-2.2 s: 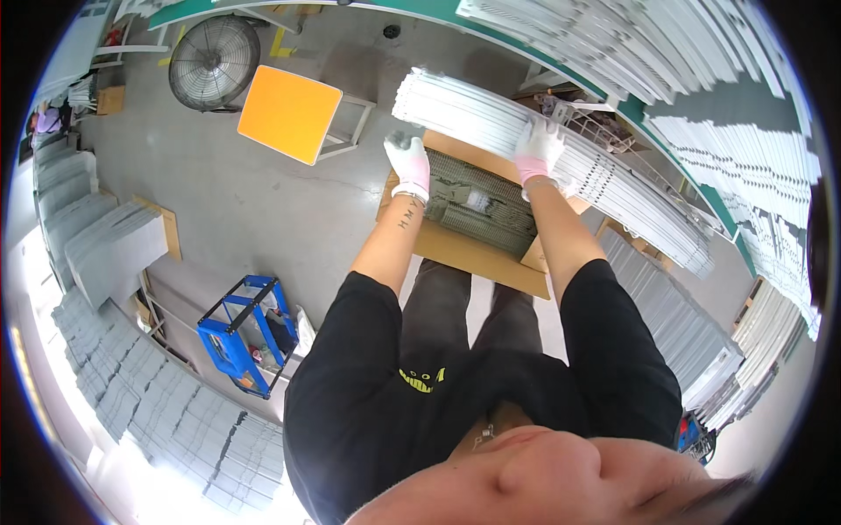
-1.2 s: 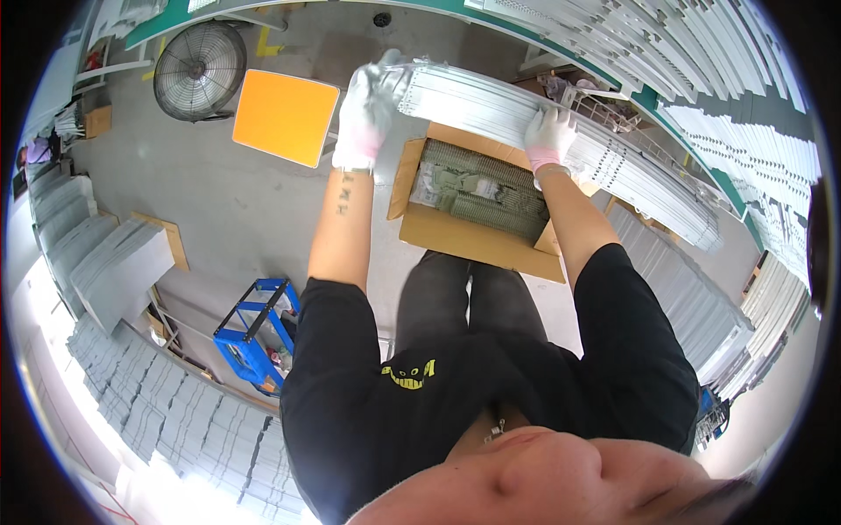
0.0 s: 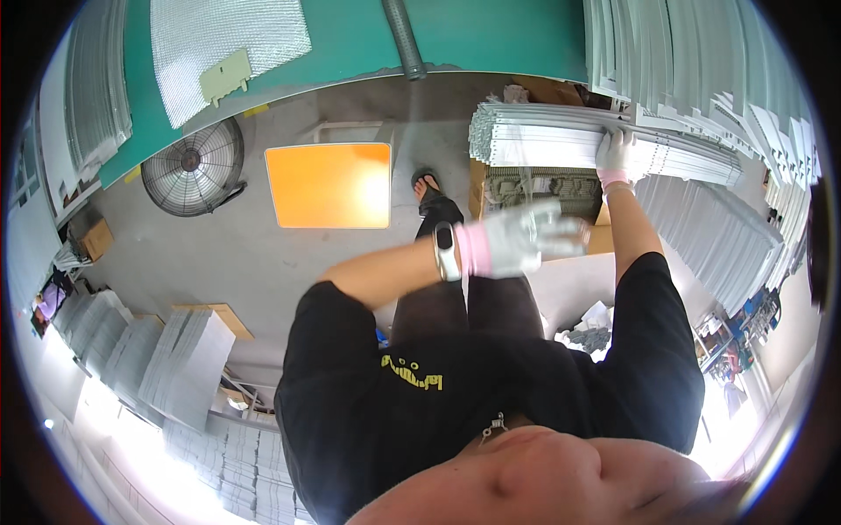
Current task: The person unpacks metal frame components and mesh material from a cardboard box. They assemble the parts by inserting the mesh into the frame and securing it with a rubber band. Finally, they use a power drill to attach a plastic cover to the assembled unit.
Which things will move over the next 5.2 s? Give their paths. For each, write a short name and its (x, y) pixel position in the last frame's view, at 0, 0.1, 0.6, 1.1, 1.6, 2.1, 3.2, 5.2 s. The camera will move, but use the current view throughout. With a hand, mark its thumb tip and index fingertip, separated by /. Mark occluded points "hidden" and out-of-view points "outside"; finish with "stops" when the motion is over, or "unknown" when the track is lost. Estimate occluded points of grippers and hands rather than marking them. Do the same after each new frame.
clear plastic wrap strip: (528, 186) (513, 150) (443, 154) (549, 216) (326, 129) (508, 285) (567, 278) hidden
left hand: (531, 261)/(551, 258) (527, 171)/(549, 158) (420, 196)/(415, 195) (566, 304)/(584, 295) (291, 125)/(289, 132) (503, 326)/(498, 325) (550, 240)/(551, 232) (603, 283)/(615, 273)
right hand: (608, 134)/(610, 128) (609, 135)/(612, 128) (608, 137)/(610, 129) (607, 134)/(611, 126) (603, 136)/(606, 127) (602, 131)/(605, 125) (571, 255)/(559, 255) (599, 284)/(611, 256)

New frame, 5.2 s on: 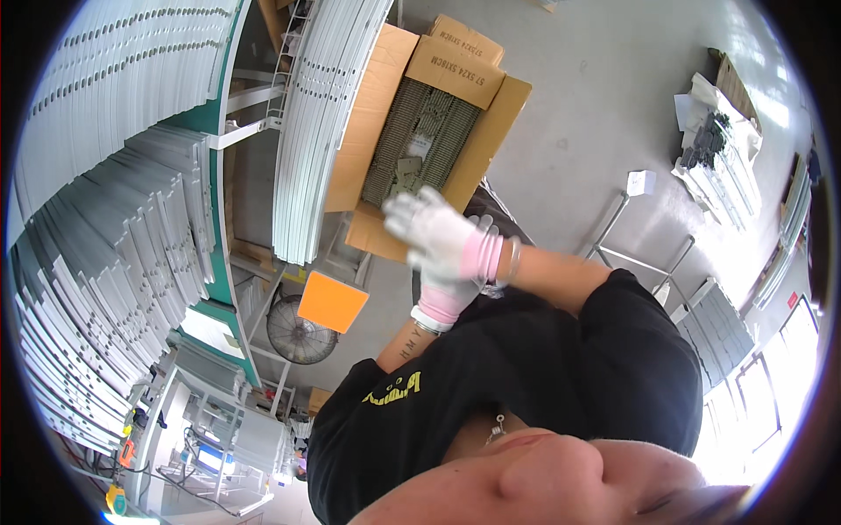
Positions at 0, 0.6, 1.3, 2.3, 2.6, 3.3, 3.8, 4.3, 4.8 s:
left hand: (416, 248)/(428, 216) (403, 236)/(418, 208) (337, 233)/(362, 201) (331, 70)/(297, 35) (339, 72)/(300, 37) (349, 72)/(358, 46) (363, 77)/(361, 50) (350, 104)/(359, 81) (338, 91)/(345, 70)
right hand: (414, 253)/(394, 219) (423, 271)/(392, 263) (282, 49)/(278, 16) (372, 96)/(368, 68) (416, 143)/(413, 127) (464, 159)/(459, 148) (478, 38)/(471, 35) (442, 12)/(432, 12) (430, 10)/(423, 11)

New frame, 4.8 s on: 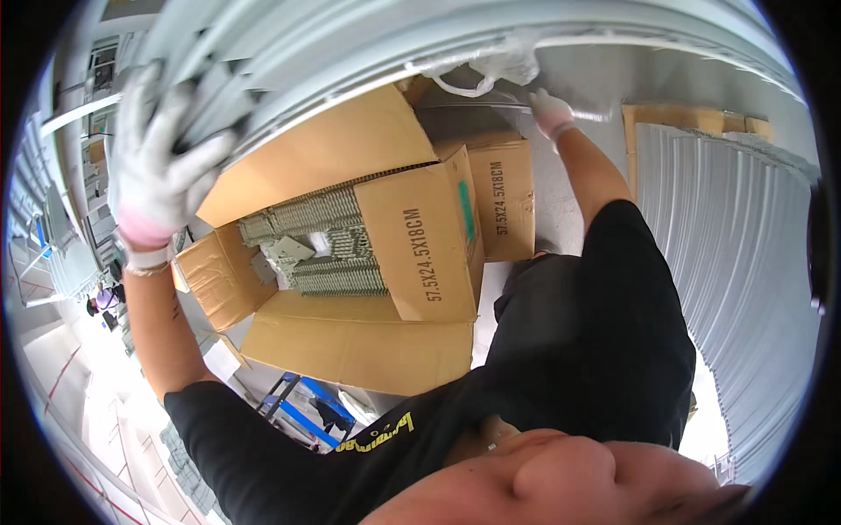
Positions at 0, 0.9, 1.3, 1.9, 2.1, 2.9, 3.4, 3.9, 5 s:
short metal bar: (578, 115) hidden hidden outside outside hidden outside hidden outside
twisted clear plastic tie: hidden (629, 114) (511, 91) (516, 126) (521, 146) (509, 74) (494, 14) outside (306, 403)
left hand: (207, 149)/(222, 132) (392, 57)/(395, 21) (403, 44)/(403, 25) (434, 68)/(418, 33) (460, 76)/(428, 20) outside (414, 65)/outside (374, 26)/outside (307, 413)/(304, 391)

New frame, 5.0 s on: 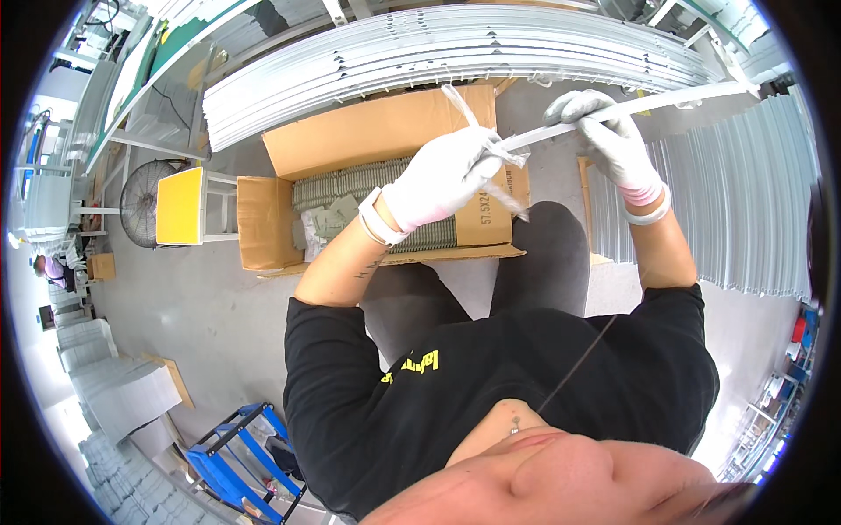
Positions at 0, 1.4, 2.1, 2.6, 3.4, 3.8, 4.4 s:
short metal bar: (618, 110) (577, 115) (557, 125) (576, 149) (593, 177) (578, 159) (585, 152)
twisted clear plastic tie: (493, 164) (439, 243) (451, 231) (503, 181) (516, 168) (511, 152) (482, 159)
left hand: (496, 166)/(499, 150) (489, 183)/(496, 181) (488, 203)/(481, 200) (485, 198)/(483, 183) (500, 176)/(504, 170) (477, 165)/(478, 148) (473, 186)/(473, 160)
right hand: (581, 123)/(564, 118) (568, 111)/(549, 119) (543, 131)/(528, 141) (562, 147)/(548, 149) (544, 166)/(539, 170) (546, 148)/(537, 158) (584, 138)/(569, 144)

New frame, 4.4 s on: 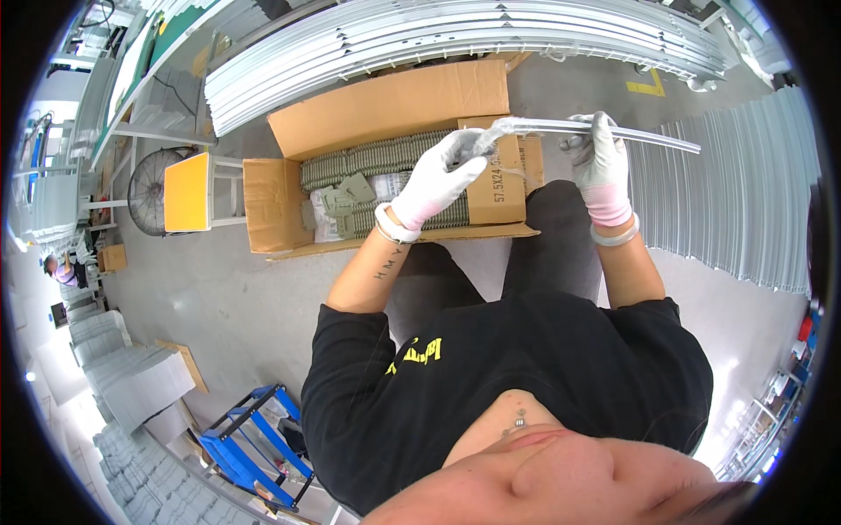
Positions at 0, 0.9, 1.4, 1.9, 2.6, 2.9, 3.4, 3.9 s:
short metal bar: (601, 130) (666, 135) (628, 78) (636, 71) (575, 17) (573, 22) (549, 19) (563, 17)
twisted clear plastic tie: (494, 135) (523, 165) stops
left hand: (485, 163)/(484, 137) (536, 112)/(542, 112) (573, 125)/(580, 115) (559, 117)/(564, 109) (541, 41)/(547, 37) (536, 43)/(547, 44) (533, 46)/(538, 41) (541, 43)/(546, 40)
right hand: (600, 115)/(584, 121) (653, 114)/(643, 116) (583, 109)/(574, 102) (590, 114)/(584, 109) (599, 20)/(596, 16) (587, 24)/(585, 20) (559, 15)/(569, 2) (567, 28)/(575, 21)

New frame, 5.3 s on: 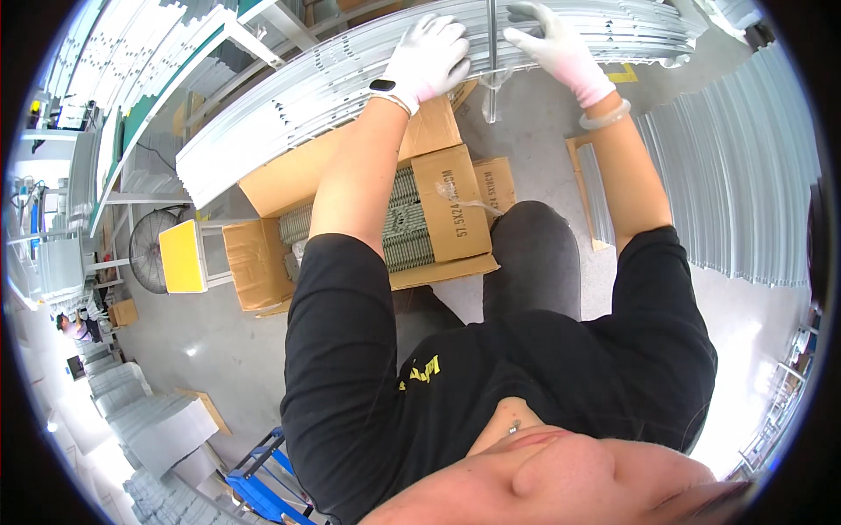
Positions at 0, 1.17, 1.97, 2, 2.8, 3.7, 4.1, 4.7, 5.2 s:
left hand: (462, 59)/(460, 48) (449, 258)/(448, 237) (501, 97)/(500, 87) (498, 97)/(497, 88) (503, 90)/(503, 86) (494, 98)/(496, 83) (496, 95)/(498, 78) (472, 92)/(478, 84) (479, 87)/(477, 83)
right hand: (512, 30)/(513, 12) (510, 76)/(512, 74) (535, 92)/(532, 87) (536, 94)/(532, 90) (523, 97)/(515, 97) (526, 99)/(524, 94) (527, 80)/(531, 78) (486, 79)/(493, 77) (483, 76)/(484, 69)

